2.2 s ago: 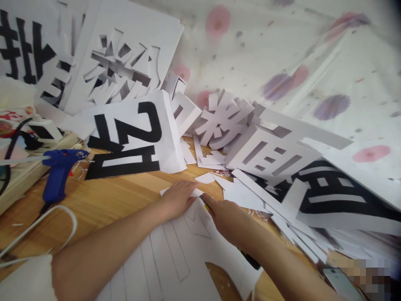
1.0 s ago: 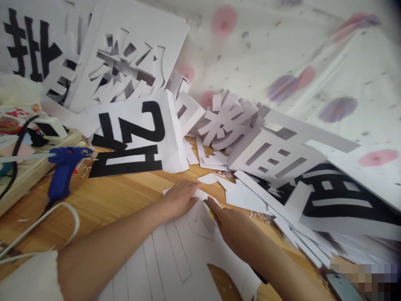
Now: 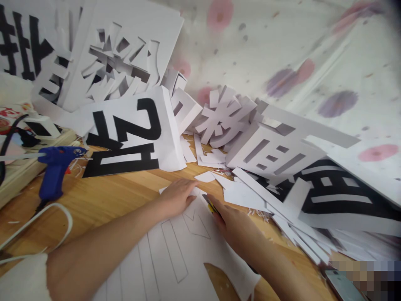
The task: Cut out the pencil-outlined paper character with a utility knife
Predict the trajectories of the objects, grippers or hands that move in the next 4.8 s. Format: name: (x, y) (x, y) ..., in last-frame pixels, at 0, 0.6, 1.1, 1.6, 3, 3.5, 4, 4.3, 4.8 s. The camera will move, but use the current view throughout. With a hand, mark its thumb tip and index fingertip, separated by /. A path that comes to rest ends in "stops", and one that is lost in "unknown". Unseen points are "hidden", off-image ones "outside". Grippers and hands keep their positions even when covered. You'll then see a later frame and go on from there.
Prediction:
yellow and black utility knife: (213, 210) (211, 209) (209, 208) (210, 210) (215, 217) (217, 221) (217, 225) (219, 226) (220, 228)
right hand: (217, 212)/(208, 196) (216, 211)/(204, 196) (215, 208)/(204, 194) (215, 211)/(205, 198) (225, 223)/(209, 204) (227, 227)/(210, 206) (230, 231)/(212, 208) (231, 233)/(213, 210) (234, 237)/(215, 213)

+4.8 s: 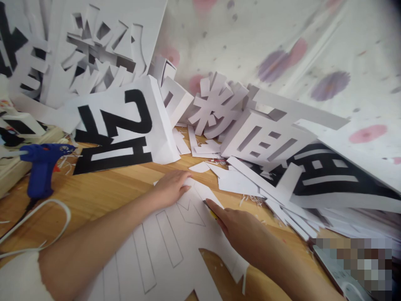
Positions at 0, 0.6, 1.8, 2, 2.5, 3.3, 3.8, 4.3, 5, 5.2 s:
yellow and black utility knife: (214, 215) (216, 218) (222, 226) (223, 228) (226, 231) (231, 237) (234, 240) (237, 244) (241, 249) (242, 251)
right hand: (227, 222)/(209, 201) (229, 224)/(210, 204) (235, 231)/(214, 213) (236, 235)/(214, 215) (242, 242)/(218, 217) (255, 254)/(222, 222) (254, 254)/(223, 224) (256, 255)/(227, 227) (266, 263)/(232, 232) (267, 266)/(233, 235)

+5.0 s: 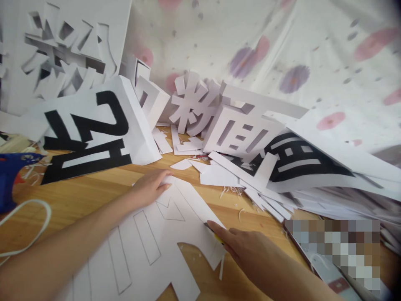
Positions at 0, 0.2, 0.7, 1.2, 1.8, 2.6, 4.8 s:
yellow and black utility knife: (219, 238) (220, 240) (223, 244) (226, 247) (229, 251) (236, 257) hidden
right hand: (241, 248)/(210, 224) (243, 250)/(211, 226) (243, 252)/(214, 229) (256, 262)/(217, 233) (266, 273)/(220, 236) (275, 284)/(226, 243) unknown

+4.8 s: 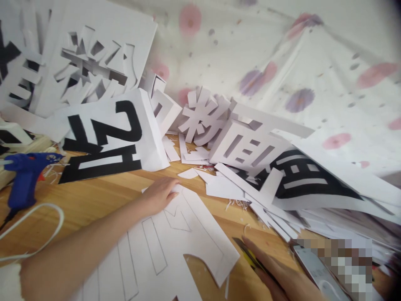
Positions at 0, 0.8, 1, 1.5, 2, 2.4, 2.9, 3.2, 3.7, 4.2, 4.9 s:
yellow and black utility knife: hidden (191, 204) (191, 204) (191, 205) (193, 209) (195, 214) (198, 217) (200, 221) (205, 228) (211, 237) (224, 254)

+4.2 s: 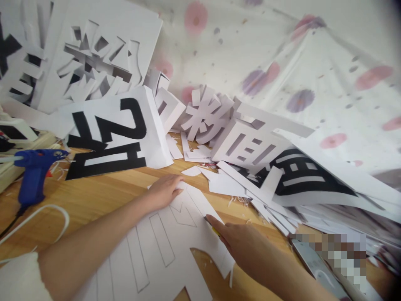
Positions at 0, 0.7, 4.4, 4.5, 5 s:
yellow and black utility knife: (216, 231) (228, 247) (234, 250) (238, 244) (231, 238)
white sheet with pencil-outlined character: (162, 242) (162, 242) (162, 224) (162, 225) (163, 233)
left hand: (181, 188)/(184, 181) (180, 188)/(184, 181) (172, 190)/(176, 183) (174, 194)/(178, 185) (186, 207)/(198, 189)
right hand: (232, 240)/(208, 218) (250, 259)/(220, 233) (233, 254)/(221, 251) (236, 245)/(227, 245) (231, 241)/(219, 229)

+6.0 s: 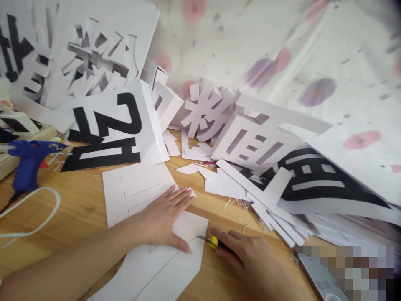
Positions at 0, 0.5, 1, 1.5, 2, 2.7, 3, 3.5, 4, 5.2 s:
yellow and black utility knife: (219, 244) (218, 244) (218, 244) (217, 243) (219, 244) (223, 246) (226, 248) (232, 246) (218, 244) (218, 242)
right hand: (220, 247)/(206, 229) (220, 248)/(207, 235) (222, 245)/(207, 230) (230, 248)/(207, 226) (231, 244)/(207, 228) (226, 248)/(211, 231) (229, 250)/(214, 232) (232, 247)/(218, 231) (222, 247)/(208, 228) (228, 245)/(209, 227)

